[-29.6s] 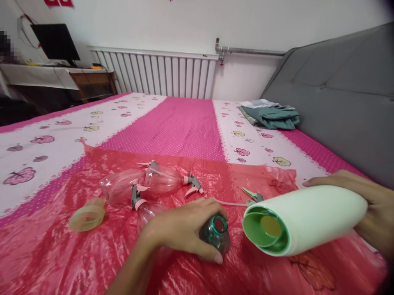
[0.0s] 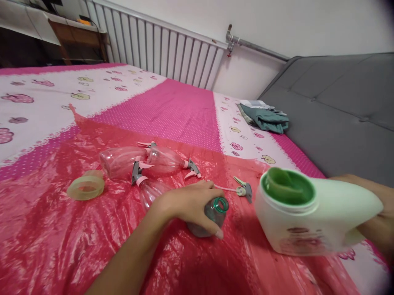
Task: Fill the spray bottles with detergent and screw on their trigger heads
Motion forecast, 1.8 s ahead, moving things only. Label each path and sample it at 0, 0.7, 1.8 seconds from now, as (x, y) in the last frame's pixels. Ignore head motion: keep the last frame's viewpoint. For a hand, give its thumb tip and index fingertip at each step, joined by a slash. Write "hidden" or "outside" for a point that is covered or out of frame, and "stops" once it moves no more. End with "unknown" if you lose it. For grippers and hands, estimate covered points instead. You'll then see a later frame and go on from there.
white detergent jug with green spout: (311, 216) (301, 205) hidden
clear green spray bottle: (208, 217) (210, 206) (208, 206)
left hand: (222, 242)/(222, 207) (214, 204)/(214, 190) (220, 221)/(217, 193)
right hand: (332, 203)/(321, 189) (325, 200)/(322, 204) unknown

